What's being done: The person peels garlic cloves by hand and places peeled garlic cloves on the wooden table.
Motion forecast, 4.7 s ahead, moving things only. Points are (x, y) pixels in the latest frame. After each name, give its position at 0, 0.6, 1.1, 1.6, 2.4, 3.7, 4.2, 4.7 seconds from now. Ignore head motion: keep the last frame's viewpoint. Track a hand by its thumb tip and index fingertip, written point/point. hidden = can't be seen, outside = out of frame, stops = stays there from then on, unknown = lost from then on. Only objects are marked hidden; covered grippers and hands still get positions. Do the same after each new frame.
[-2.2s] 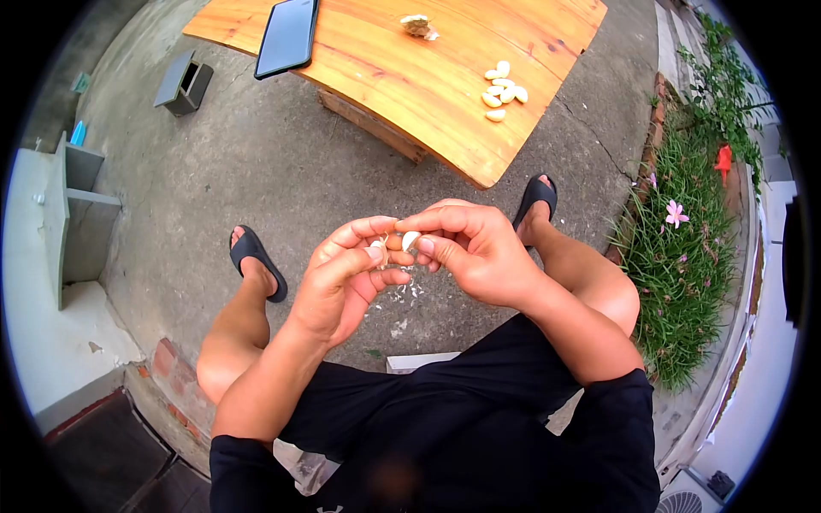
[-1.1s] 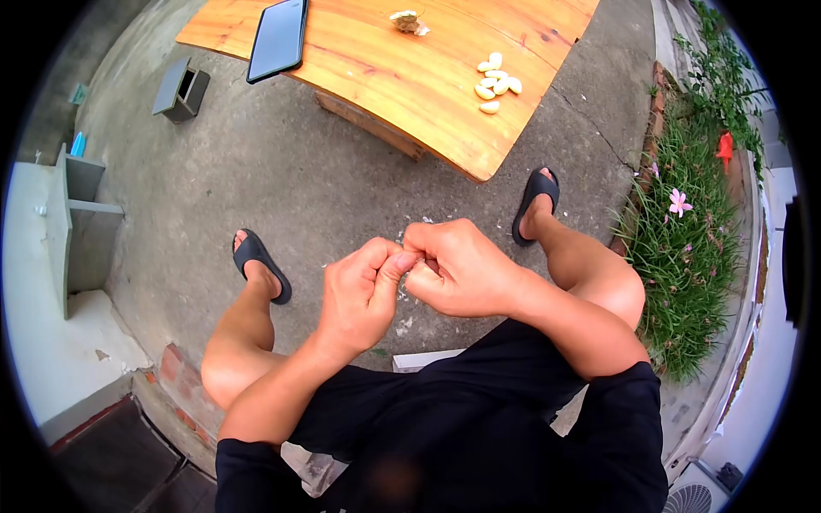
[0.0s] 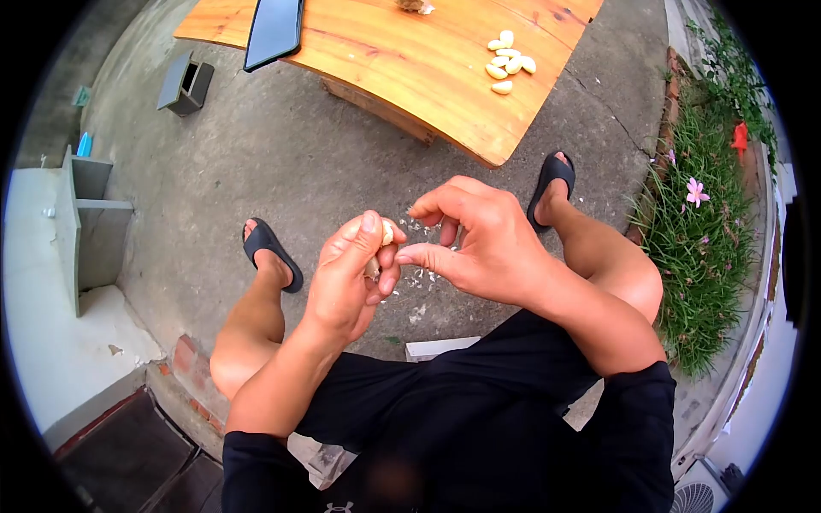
small garlic clove: (386, 232) (395, 231) (403, 238) (411, 254) (410, 253) (407, 260) stops
bunch of unpeeled garlic cloves: (372, 268) hidden hidden hidden hidden (390, 283) stops
left hand: (364, 210)/(396, 236) (373, 220)/(397, 233) (387, 231)/(401, 241) (402, 248)/(409, 255) (397, 243)/(406, 258) (392, 241)/(404, 266) stops
right hand: (408, 256)/(424, 225) (413, 234)/(406, 227) (417, 240)/(409, 231) (424, 261)/(424, 250) (426, 257)/(425, 251) (431, 264)/(423, 257) (424, 265)/(427, 259) (421, 272)/(426, 264)

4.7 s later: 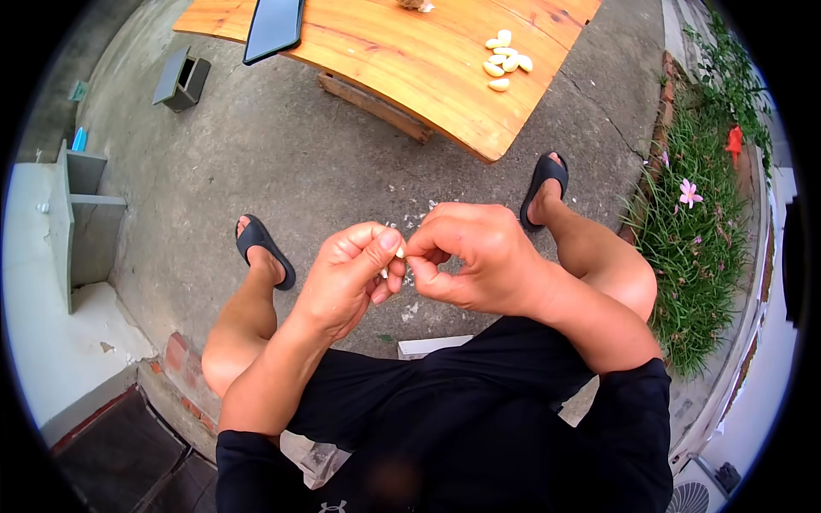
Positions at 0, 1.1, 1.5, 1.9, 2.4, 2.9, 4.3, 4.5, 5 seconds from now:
small garlic clove: (400, 251) (402, 237) (405, 244) (407, 242) (418, 250) (411, 245) stops
bunch of unpeeled garlic cloves: (384, 272) (379, 268) (360, 257) (360, 257) (365, 260) (356, 253) hidden hidden (357, 258)
left hand: (388, 230)/(399, 253) (386, 226)/(396, 233) (391, 233)/(401, 240) (393, 234)/(407, 229) (403, 250)/(416, 234) (396, 240)/(401, 230) (393, 238)/(398, 230) (393, 235)/(401, 226) (394, 244)/(404, 231)
right hand: (417, 264)/(422, 256) (425, 243)/(419, 236) (422, 250)/(424, 246) (415, 248)/(423, 239) (434, 231)/(437, 225) (433, 245)/(426, 235) (416, 253)/(406, 232) (413, 244)/(416, 231) (418, 246)/(429, 237)

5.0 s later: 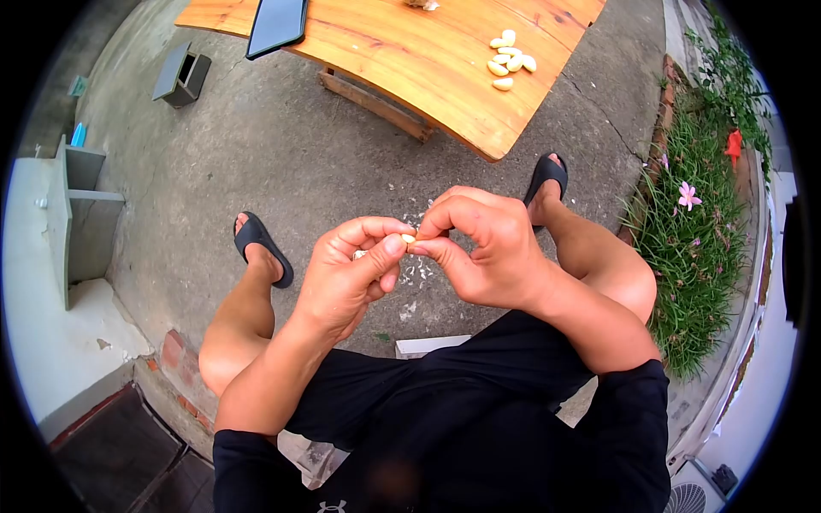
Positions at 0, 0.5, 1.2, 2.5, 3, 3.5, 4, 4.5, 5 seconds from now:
small garlic clove: (408, 239) (407, 240) (407, 239) (395, 226) (402, 228) (403, 237) (399, 227) (405, 234) (408, 244)
left hand: (396, 242)/(407, 229) (394, 237)/(401, 224) (395, 240)/(402, 226) (379, 225)/(389, 216) (389, 236)/(400, 216) (395, 241)/(402, 221) (383, 231)/(396, 214) (391, 235)/(403, 221) (398, 243)/(404, 229)
right hand: (421, 243)/(432, 235) (420, 250)/(420, 235) (422, 246)/(427, 241) (429, 240)/(428, 232) (425, 237)/(419, 225) (426, 240)/(425, 235) (438, 223)/(434, 217) (427, 240)/(426, 235) (421, 248)/(428, 243)

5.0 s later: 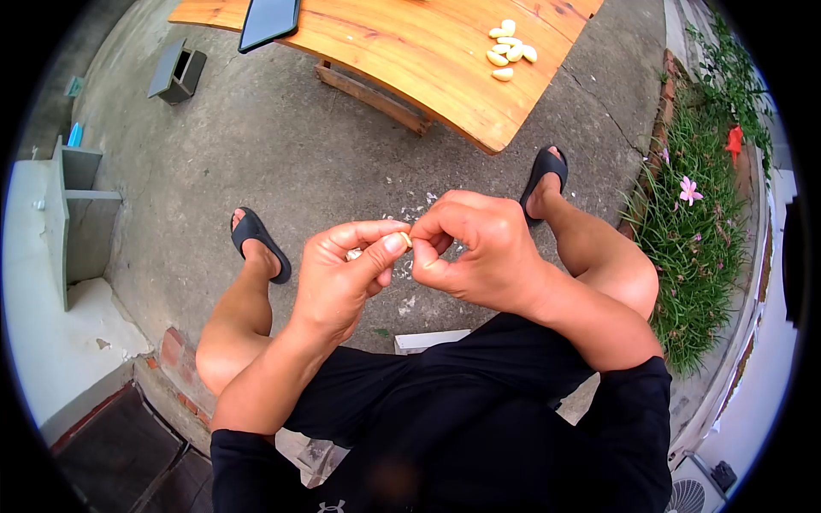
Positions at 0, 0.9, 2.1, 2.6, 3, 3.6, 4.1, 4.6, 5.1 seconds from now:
small garlic clove: (405, 240) (405, 234) (404, 233) (410, 241) (409, 238) (412, 236) (410, 232) (399, 223) (407, 230)
left hand: (395, 238)/(401, 224) (401, 240)/(407, 219) (399, 240)/(397, 196) (404, 251)/(400, 196) (399, 246)/(398, 229) (404, 245)/(409, 227) (402, 247)/(408, 217) (381, 228)/(394, 217) (397, 239)/(402, 222)
right hand: (419, 243)/(426, 238) (419, 241)/(429, 234) (429, 229)/(421, 220) (426, 241)/(427, 234) (423, 242)/(429, 236) (422, 239)/(433, 229) (430, 226)/(440, 219) (432, 228)/(425, 220) (424, 235)/(430, 230)

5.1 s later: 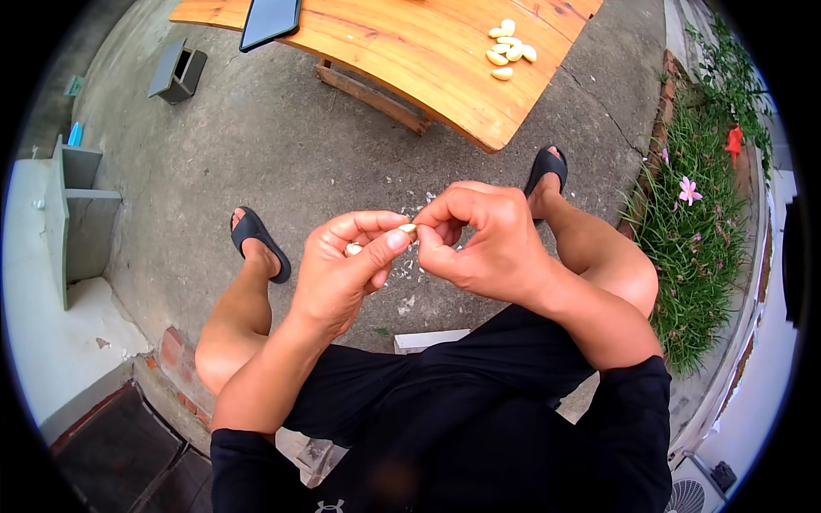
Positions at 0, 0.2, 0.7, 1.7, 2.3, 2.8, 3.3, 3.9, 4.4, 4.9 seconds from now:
right hand: (424, 233)/(430, 228) (423, 238)/(432, 233) (430, 235)/(441, 231) (412, 220)/(412, 232) (418, 234)/(405, 227) (418, 239)/(416, 241) (423, 243)/(420, 235) stops

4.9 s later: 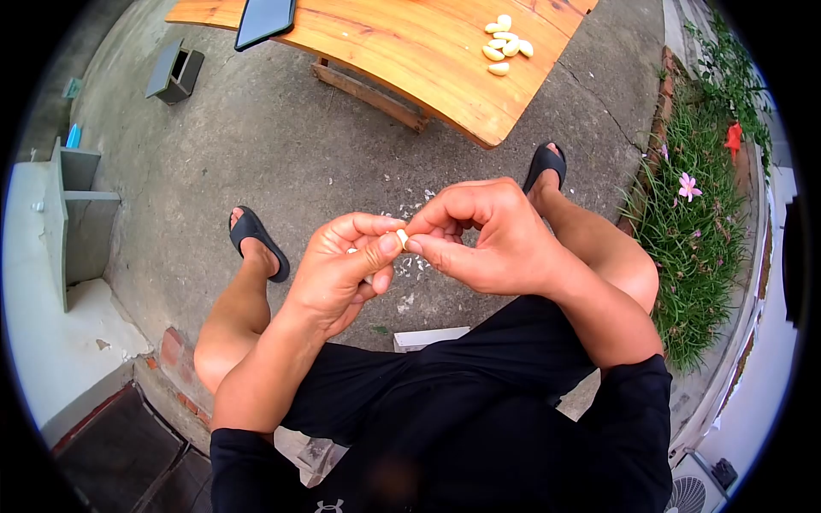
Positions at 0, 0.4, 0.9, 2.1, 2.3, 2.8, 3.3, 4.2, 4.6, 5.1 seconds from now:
small garlic clove: (403, 239) (404, 241) (402, 241) (404, 241) (403, 243) (402, 245) (406, 246) (410, 256) (408, 254) (407, 248)
left hand: (391, 238)/(399, 226) (393, 241)/(400, 226) (391, 240)/(399, 228) (393, 238)/(396, 227) (394, 239)/(396, 230) (394, 244)/(393, 231) (397, 251)/(396, 238) (400, 260)/(399, 248) (400, 260)/(399, 248) (397, 252)/(399, 236)
right hand: (421, 245)/(420, 237) (420, 244)/(423, 239) (424, 245)/(424, 239) (428, 248)/(423, 242) (422, 250)/(424, 245) (422, 246)/(421, 240) (422, 251)/(424, 248) (422, 255)/(421, 254) (419, 258)/(416, 256) (421, 248)/(419, 247)

